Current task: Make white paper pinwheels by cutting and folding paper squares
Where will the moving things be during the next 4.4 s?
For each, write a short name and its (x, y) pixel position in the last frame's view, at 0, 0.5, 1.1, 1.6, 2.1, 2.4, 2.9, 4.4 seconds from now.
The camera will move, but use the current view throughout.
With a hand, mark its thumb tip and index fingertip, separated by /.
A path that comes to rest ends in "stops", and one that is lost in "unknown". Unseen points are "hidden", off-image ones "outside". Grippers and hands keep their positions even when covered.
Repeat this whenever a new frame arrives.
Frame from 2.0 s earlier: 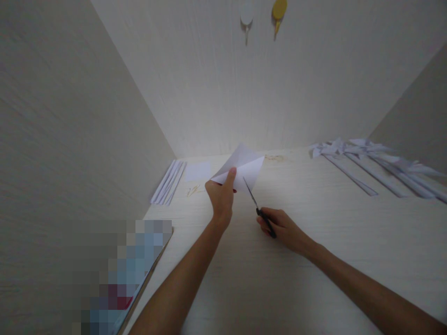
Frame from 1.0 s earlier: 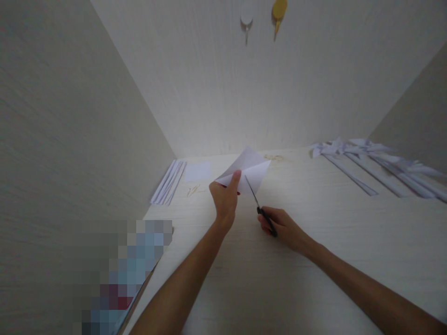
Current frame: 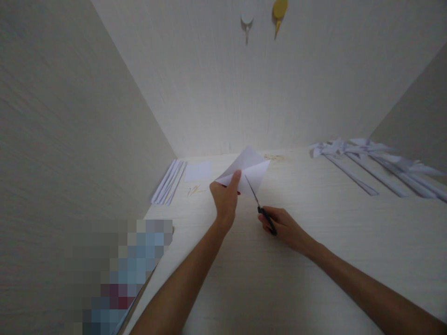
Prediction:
white paper square: (244, 170) (244, 169) (234, 182) (224, 160) (227, 159) (230, 159) (234, 160) (234, 162)
black-handled scissors: (260, 208) (259, 209) (262, 218) (262, 209) stops
left hand: (240, 171)/(239, 180) (234, 168)/(230, 164) (231, 186)/(222, 186) (229, 165)/(225, 169) (231, 168)/(227, 168) (234, 168)/(231, 169) (238, 170)/(232, 171) (240, 172)/(235, 172)

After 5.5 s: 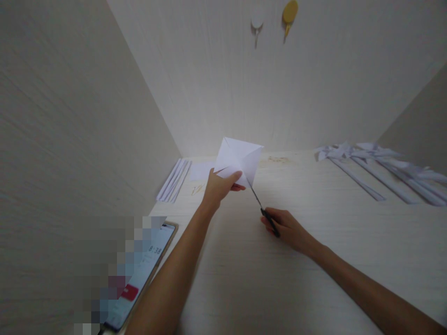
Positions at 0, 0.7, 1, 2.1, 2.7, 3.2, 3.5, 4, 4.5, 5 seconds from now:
white paper square: (239, 162) (241, 164) (244, 165) (248, 168) (250, 170) (251, 170) (251, 170) (249, 169) (238, 161) (258, 179)
black-handled scissors: (263, 210) (264, 211) (264, 211) (264, 210) (264, 210) (265, 209) (265, 209) (264, 209) (264, 210) (291, 185)
left hand: (243, 173)/(239, 172) (245, 176)/(240, 174) (247, 178)/(243, 176) (250, 182)/(247, 183) (251, 184)/(249, 185) (253, 184)/(250, 184) (252, 184)/(250, 185) (250, 183)/(248, 183) (240, 174)/(238, 175) (259, 190)/(256, 195)
right hand: (259, 218)/(270, 227) (259, 218)/(270, 227) (259, 217)/(270, 227) (259, 217)/(270, 227) (259, 215)/(269, 226) (260, 216)/(269, 226) (260, 216)/(270, 225) (259, 216)/(269, 225) (259, 217)/(270, 226) (272, 197)/(275, 196)

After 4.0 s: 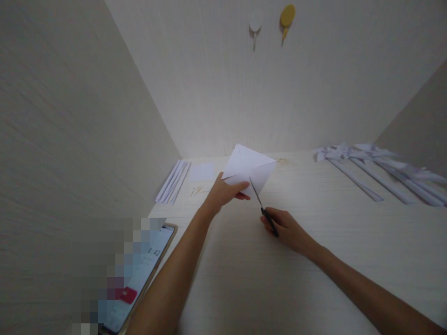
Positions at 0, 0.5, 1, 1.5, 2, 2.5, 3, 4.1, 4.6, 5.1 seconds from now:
white paper square: (249, 170) (238, 162) (258, 180) (263, 187) (263, 190) (262, 187) (249, 181) (252, 181) stops
black-handled scissors: (263, 210) (263, 211) (290, 186) (292, 186) (291, 187) (292, 186) (280, 194) stops
left hand: (250, 184)/(248, 184) (240, 175)/(238, 176) (258, 191)/(256, 196) (266, 197)/(264, 195) (265, 196)/(263, 198) (270, 199)/(265, 193) (259, 191)/(254, 188) (261, 193)/(257, 191) (264, 194)/(260, 193) (265, 196)/(262, 194)
right hand: (259, 217)/(268, 227) (259, 218)/(269, 228) (272, 198)/(275, 197) (275, 196)/(282, 205) (274, 197)/(282, 206) (275, 195)/(280, 202) (262, 209)/(266, 205) (262, 207)/(267, 206) (264, 203)/(269, 210) (266, 202)/(273, 212)

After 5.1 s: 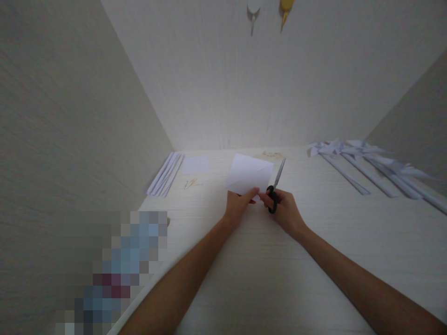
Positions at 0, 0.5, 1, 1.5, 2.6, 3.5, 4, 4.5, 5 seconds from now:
white paper square: (249, 175) (228, 171) (219, 169) (220, 169) (220, 169) (221, 169) (221, 169) (221, 169) (224, 169)
black-handled scissors: (274, 187) (270, 189) (261, 206) (260, 208) (260, 207) (259, 207) (260, 207) (259, 207) (274, 189)
left hand: (259, 189)/(256, 187) (243, 180)/(239, 179) (233, 176)/(228, 174) (234, 176)/(228, 175) (234, 176)/(230, 175) (234, 177)/(231, 176) (235, 176)/(231, 177) (234, 176)/(231, 176) (239, 178)/(235, 177)
right hand: (259, 195)/(266, 205) (263, 193)/(267, 210) (253, 213)/(271, 227) (251, 215)/(270, 227) (252, 215)/(270, 227) (253, 216)/(270, 226) (253, 216)/(271, 225) (252, 216)/(270, 225) (258, 201)/(265, 209)

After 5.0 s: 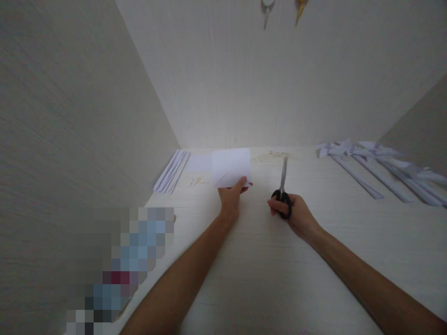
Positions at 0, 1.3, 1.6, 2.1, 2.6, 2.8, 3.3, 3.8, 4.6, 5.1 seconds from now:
white paper square: (231, 167) (255, 175) (257, 175) (258, 176) (260, 175) (258, 174) (259, 180) (257, 189) (264, 184) (265, 186)
black-handled scissors: (282, 189) (290, 186) (288, 186) (286, 186) (286, 186) (290, 185) (293, 184) (299, 181) (310, 178) (309, 177)
left hand: (247, 177)/(242, 176) (267, 188)/(264, 185) (268, 189)/(266, 192) (269, 192)/(265, 192) (268, 191)/(266, 194) (268, 190)/(265, 191) (232, 171)/(250, 174) (254, 188)/(250, 183) (255, 182)/(253, 177) (268, 188)/(263, 181)
right hand: (266, 201)/(272, 209) (272, 194)/(271, 199) (271, 196)/(271, 204) (269, 198)/(273, 202) (268, 198)/(271, 202) (272, 195)/(272, 202) (277, 197)/(280, 200) (283, 191)/(286, 196) (287, 184)/(292, 188) (288, 183)/(293, 189)

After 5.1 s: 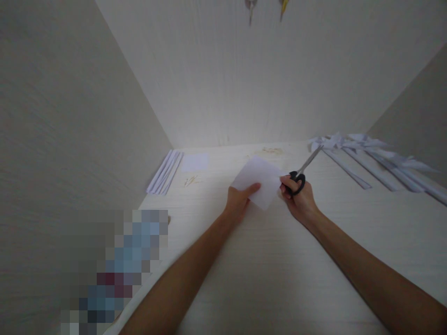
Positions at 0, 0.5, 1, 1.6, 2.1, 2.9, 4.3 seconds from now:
white paper square: (258, 182) (254, 177) (242, 172) (246, 172) (251, 174) (250, 173) (218, 164)
black-handled scissors: (300, 171) (302, 173) (279, 186) (280, 189) (281, 187) (282, 186) (260, 202)
left hand: (261, 184)/(256, 178) (261, 184)/(253, 178) (251, 178)/(245, 175) (255, 179)/(247, 174) (259, 182)/(254, 178) (261, 185)/(258, 182) (233, 171)/(231, 174)
right hand: (280, 178)/(285, 184) (277, 179)/(279, 181) (255, 198)/(259, 196) (256, 197)/(260, 196) (258, 193)/(263, 200) (259, 191)/(266, 203) (254, 209)/(268, 221)

